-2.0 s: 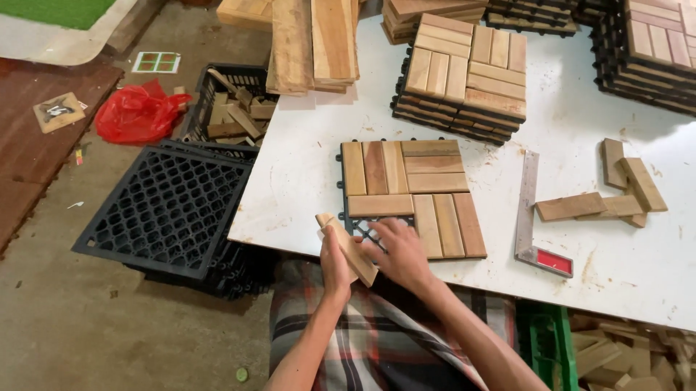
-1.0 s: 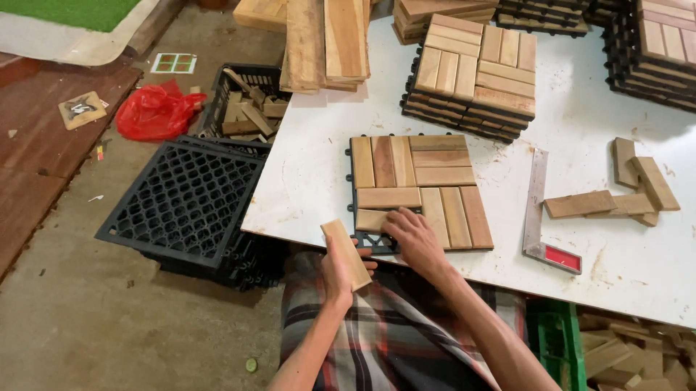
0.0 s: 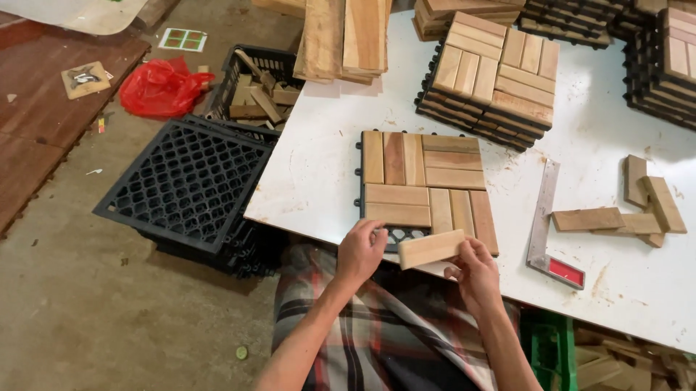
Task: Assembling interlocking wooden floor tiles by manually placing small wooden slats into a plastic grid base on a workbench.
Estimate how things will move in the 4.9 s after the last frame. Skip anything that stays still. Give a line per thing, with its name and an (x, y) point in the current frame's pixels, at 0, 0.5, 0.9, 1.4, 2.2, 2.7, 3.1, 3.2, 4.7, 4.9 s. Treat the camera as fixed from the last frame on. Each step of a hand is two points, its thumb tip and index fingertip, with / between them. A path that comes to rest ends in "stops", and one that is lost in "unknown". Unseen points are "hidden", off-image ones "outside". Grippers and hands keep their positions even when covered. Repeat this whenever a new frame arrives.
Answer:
wooden slat tile on black plastic grid base: (426, 189) (426, 189) (426, 189) (426, 189) (425, 185) (427, 204) stops
pale wooden slat: (432, 249) (456, 240) (415, 219) (393, 216) (389, 205) (387, 224) hidden hidden hidden (396, 229)
tan wooden slat: (397, 214) (396, 223) (398, 248) (392, 240) (388, 227) (385, 246) (401, 252) stops
left hand: (385, 229)/(385, 226) (381, 236)/(375, 219) (384, 258)/(381, 238) (384, 252)/(378, 233) (382, 222)/(356, 193) (377, 226)/(357, 204) (415, 229)/(409, 201) (411, 233)/(405, 205) (413, 242)/(407, 206) (410, 232)/(395, 199)
right hand: (465, 243)/(462, 240) (492, 249)/(490, 249) (450, 222)/(453, 223) (405, 236)/(408, 224) (450, 239)/(480, 220) (450, 279)/(479, 257) (419, 242)/(430, 219) (421, 245)/(434, 220) (447, 219)/(451, 202) (532, 257)/(564, 249)

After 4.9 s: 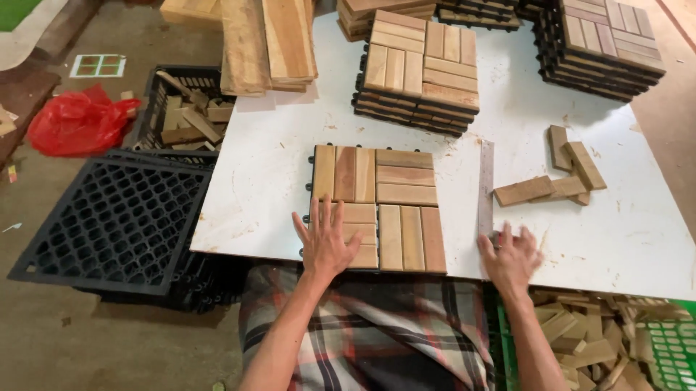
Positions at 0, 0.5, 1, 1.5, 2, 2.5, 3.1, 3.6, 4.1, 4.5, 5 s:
wooden slat tile on black plastic grid base: (376, 204) (376, 213) (381, 223) (382, 224) (381, 225) (376, 233) (373, 217) stops
pale wooden slat: (348, 234) (354, 249) (376, 269) (376, 274) (376, 275) (414, 270) (411, 249) stops
tan wooden slat: (359, 257) (359, 273) (393, 287) (390, 293) (393, 293) (435, 271) (431, 250) stops
metal try square with red handle: (486, 206) (488, 243) (480, 224) (387, 226) (393, 234) (396, 231) (393, 212) (393, 212) (390, 214) (390, 212) (376, 245)
brown wooden slat: (523, 191) (533, 214) (523, 223) stops
left hand: (361, 235)/(342, 204) (332, 239)/(317, 221) (346, 273)/(336, 257) (352, 223)/(336, 197) (354, 205)/(356, 189) (322, 231)/(316, 232) (314, 208)/(314, 206) (312, 207)/(313, 209) (311, 209)/(311, 209) (310, 209)/(309, 210) (291, 206)/(295, 206)
right hand: (479, 236)/(505, 224) (467, 286)/(484, 279) (452, 276)/(460, 252) (428, 278)/(422, 273) (432, 283)/(420, 228) (438, 239)/(439, 231) (442, 218)/(443, 209) (442, 219)/(445, 207) (445, 220)/(443, 209) (442, 219)/(442, 206) (413, 268)/(422, 269)

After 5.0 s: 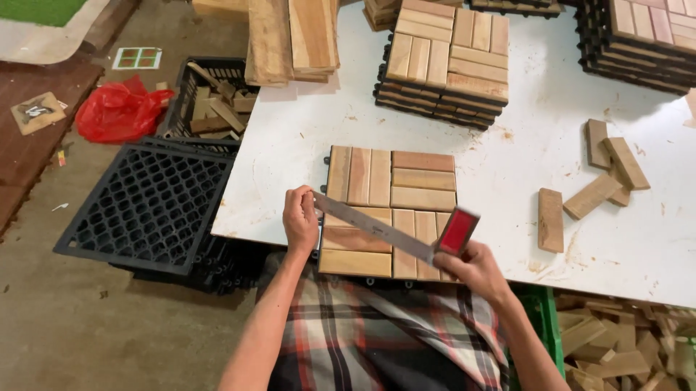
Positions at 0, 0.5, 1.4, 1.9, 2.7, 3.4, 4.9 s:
metal try square with red handle: (391, 235) (407, 233) (396, 228) (395, 227) (393, 222) (394, 223) (509, 198)
left hand: (308, 192)/(312, 192) (322, 199)/(317, 186) (328, 216)/(324, 207) stops
right hand: (429, 259)/(438, 261) (422, 281)/(420, 276) (408, 280)/(406, 276) (409, 279)/(407, 278) (409, 273)/(407, 274) (407, 273)/(405, 274) (409, 227)/(419, 205)

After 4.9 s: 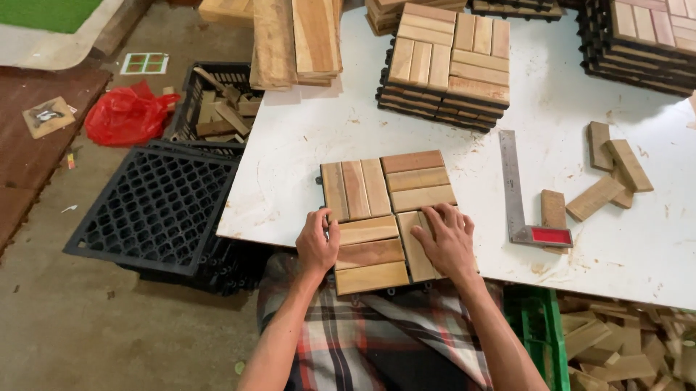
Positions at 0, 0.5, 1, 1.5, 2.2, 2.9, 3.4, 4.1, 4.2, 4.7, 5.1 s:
wooden slat tile on black plastic grid base: (394, 215) (390, 217) (386, 229) stops
right hand: (411, 230)/(422, 208) (412, 224)/(425, 213) (412, 224)/(424, 213) (414, 225)/(424, 213) (416, 227)/(424, 215) (418, 230)/(424, 220) (419, 233)/(425, 222) (419, 235)/(426, 223) stops

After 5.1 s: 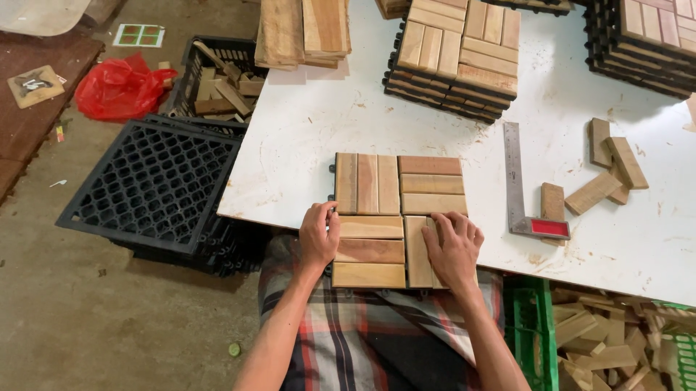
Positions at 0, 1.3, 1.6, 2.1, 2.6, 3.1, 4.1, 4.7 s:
tan wooden slat: hidden hidden hidden hidden hidden hidden (464, 254) (466, 240)
left hand: (336, 213)/(337, 206) (335, 213)/(337, 207) (335, 213)/(337, 207) (335, 213)/(337, 207) (335, 214)/(337, 207) (337, 213)/(337, 207) (351, 205)/(334, 199) (354, 199)/(336, 188)
right hand: (424, 229)/(431, 217) (424, 231)/(433, 218) (424, 232)/(433, 218) (424, 231)/(433, 218) (424, 232)/(433, 220) (424, 231)/(433, 220) (396, 225)/(403, 214) (395, 225)/(403, 203)

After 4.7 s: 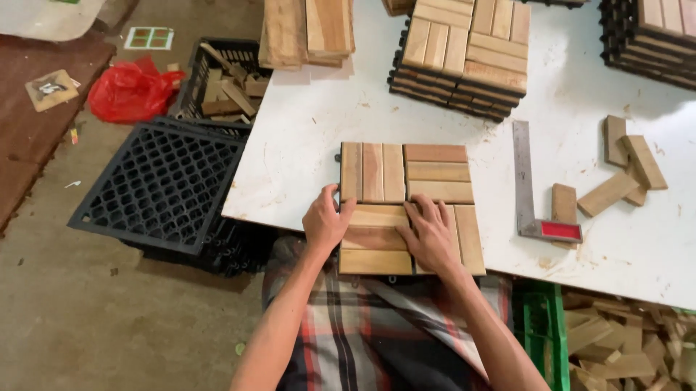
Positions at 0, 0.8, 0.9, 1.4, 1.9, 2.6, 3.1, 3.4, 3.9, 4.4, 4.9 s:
wooden slat tile on black plastic grid base: (407, 204) (408, 185) (409, 185) (410, 186) (411, 187) (410, 188) (386, 177) (386, 177) (396, 211) (399, 221) (449, 107)
pale wooden slat: hidden (444, 209) (445, 207) hidden hidden (447, 223) (421, 212) (416, 216) (431, 254) (435, 259) (489, 156)
tan wooden slat: (469, 239) (466, 221) (467, 221) (474, 221) (472, 223) (469, 225) (444, 214) (439, 219) (453, 256) (458, 259) (516, 158)
left hand: (354, 196)/(336, 185) (342, 193)/(339, 185) (356, 195)/(342, 183) (360, 205)/(346, 186) (358, 208)/(346, 190) (367, 260)/(340, 212) (317, 232)/(304, 211) (329, 231)/(309, 207) (317, 244)/(314, 245) (321, 241)/(327, 244) (365, 127)/(356, 152)
right hand: (396, 223)/(405, 200) (387, 260)/(405, 212) (387, 261)/(407, 213) (408, 221)/(423, 193) (424, 209)/(435, 187) (450, 275)/(485, 244) (447, 250)/(480, 229) (417, 257)/(452, 230) (462, 270)/(470, 263) (464, 255)/(464, 255) (530, 146)/(519, 143)

